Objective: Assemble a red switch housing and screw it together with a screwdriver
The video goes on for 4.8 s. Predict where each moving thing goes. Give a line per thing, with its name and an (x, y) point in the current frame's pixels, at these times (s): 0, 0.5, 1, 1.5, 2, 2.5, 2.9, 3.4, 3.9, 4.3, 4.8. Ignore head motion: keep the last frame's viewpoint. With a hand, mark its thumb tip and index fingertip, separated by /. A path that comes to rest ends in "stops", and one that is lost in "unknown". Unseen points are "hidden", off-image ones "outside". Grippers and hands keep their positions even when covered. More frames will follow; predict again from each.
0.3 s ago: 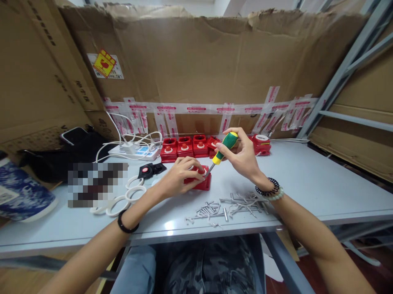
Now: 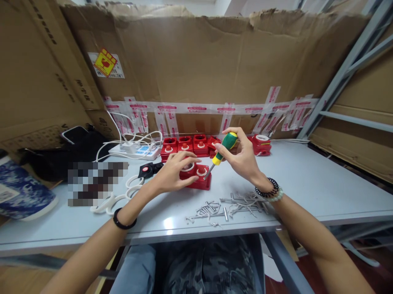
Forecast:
green and yellow screwdriver: (222, 150) (208, 151) stops
right hand: (215, 147)/(223, 136) (205, 154)/(202, 129) (205, 153)/(201, 128) (205, 155)/(201, 131) (206, 155)/(200, 132) (208, 157)/(201, 132) (201, 157)/(201, 134) (207, 160)/(200, 132) (207, 153)/(203, 131) stops

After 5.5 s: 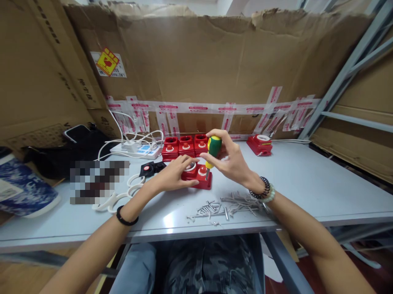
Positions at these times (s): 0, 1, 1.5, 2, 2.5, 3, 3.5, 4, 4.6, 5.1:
green and yellow screwdriver: (212, 153) (212, 152) (255, 143) (253, 192) (261, 183) (258, 175) (273, 182) (271, 175) (263, 171) (266, 169)
white cord with metal rod: hidden hidden hidden (238, 198) (241, 187) (241, 182) (230, 174) (229, 158) (228, 154) (224, 169)
left hand: (199, 182)/(200, 162) (198, 182)/(201, 162) (198, 177)/(197, 160) (197, 175)/(197, 161) (196, 175)/(197, 160) (238, 179)/(237, 179) (218, 161)/(221, 164) (212, 147)/(215, 150) (210, 142)/(214, 144) (205, 154)/(208, 157)
right hand: (203, 156)/(205, 138) (205, 157)/(209, 137) (249, 149)/(246, 140) (255, 201)/(256, 201) (259, 191)/(262, 191) (251, 185)/(250, 184) (263, 188)/(266, 191) (254, 182)/(248, 172) (244, 175)/(246, 176) (248, 174)/(247, 174)

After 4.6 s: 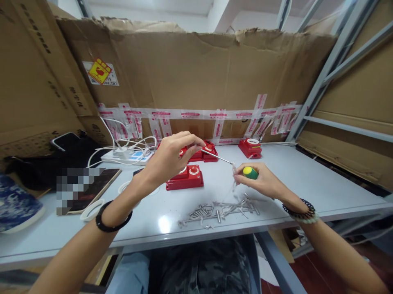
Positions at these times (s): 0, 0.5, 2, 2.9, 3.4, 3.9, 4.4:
green and yellow screwdriver: (251, 173) (253, 171) (256, 164) (243, 172) (237, 172) (230, 172) (225, 172)
white cord with metal rod: (218, 158) (214, 173) (212, 145) (218, 174) (217, 181) (210, 187) (210, 189)
left hand: (199, 147)/(204, 149) (195, 158)/(199, 161) (183, 143)/(185, 142) (202, 168)/(205, 169) (210, 185)/(208, 187) (215, 192)/(214, 189) (209, 182)/(210, 182)
right hand: (234, 177)/(236, 179) (237, 176)/(237, 177) (239, 172)/(239, 173) (232, 182)/(233, 182) (224, 174)/(218, 169) (217, 176)/(212, 174) (214, 186)/(217, 180)

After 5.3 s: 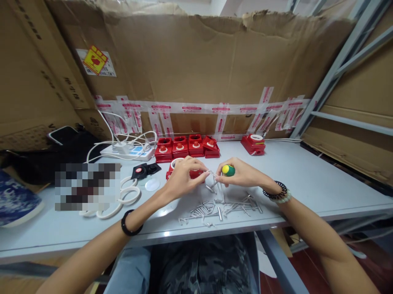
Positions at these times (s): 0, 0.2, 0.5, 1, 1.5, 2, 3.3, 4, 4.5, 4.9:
green and yellow screwdriver: (228, 171) (232, 167) (233, 172) (226, 165) (229, 165) (229, 167) (225, 169) (224, 168) (231, 162) (233, 160)
red switch housing with white ring: (184, 172) (184, 172) (184, 172) (184, 172) (184, 172) (184, 172) (184, 172) (184, 172) (188, 172) (187, 163)
left hand: (209, 174)/(209, 174) (208, 173)/(209, 175) (205, 169)/(205, 172) (207, 172)/(211, 169) (209, 170)/(209, 171) (211, 171)/(208, 170) (210, 171)/(207, 172) (215, 178)/(213, 173) (195, 180)/(195, 157) (188, 176)/(187, 155)
right hand: (215, 181)/(218, 182) (217, 179)/(218, 179) (225, 186)/(229, 189) (210, 174)/(207, 166) (211, 177)/(210, 169) (212, 174)/(213, 174) (209, 174)/(209, 174) (213, 177)/(214, 178) (218, 171)/(217, 171) (221, 168)/(220, 170)

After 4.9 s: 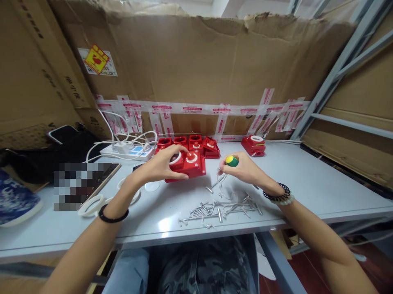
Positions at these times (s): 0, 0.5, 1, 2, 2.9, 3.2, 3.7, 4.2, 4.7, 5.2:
green and yellow screwdriver: (233, 162) (232, 160) (225, 159) (229, 155) (225, 163) (229, 162) (226, 157) (218, 153) (216, 151) (226, 130)
red switch housing with white ring: (187, 164) (190, 162) (179, 154) (191, 158) (190, 157) (191, 157) (193, 165) (192, 170) (192, 170) (190, 176)
left hand: (188, 177)/(188, 156) (192, 172)/(185, 152) (176, 146)/(178, 148) (180, 147)/(187, 152) (181, 148)/(190, 153) (179, 147)/(189, 154) (189, 163)/(188, 179) (186, 166)/(188, 164) (199, 178)/(189, 150) (195, 180)/(198, 151)
right hand: (221, 170)/(220, 172) (221, 167)/(219, 171) (215, 168)/(213, 169) (216, 155)/(216, 157) (217, 157)/(216, 158) (213, 160)/(212, 159) (205, 165)/(209, 162) (198, 158)/(202, 158) (199, 150)/(202, 152) (248, 66)/(240, 101)

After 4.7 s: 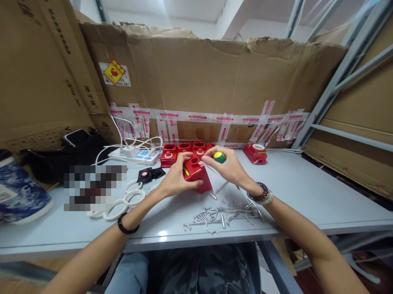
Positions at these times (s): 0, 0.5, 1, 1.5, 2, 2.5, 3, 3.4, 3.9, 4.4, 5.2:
green and yellow screwdriver: (220, 158) (232, 139) (229, 141) (228, 142) (230, 142) (230, 143) (225, 137) (222, 135) (219, 132) stops
left hand: (203, 182)/(195, 155) (200, 184)/(203, 157) (200, 185)/(202, 157) (199, 185)/(203, 156) (201, 186)/(209, 168) stops
right hand: (205, 156)/(207, 158) (252, 86)/(245, 113) (241, 94)/(234, 114) (235, 97)/(230, 117) (243, 94)/(238, 118) (248, 95)/(244, 120) (241, 102)/(234, 107) unknown

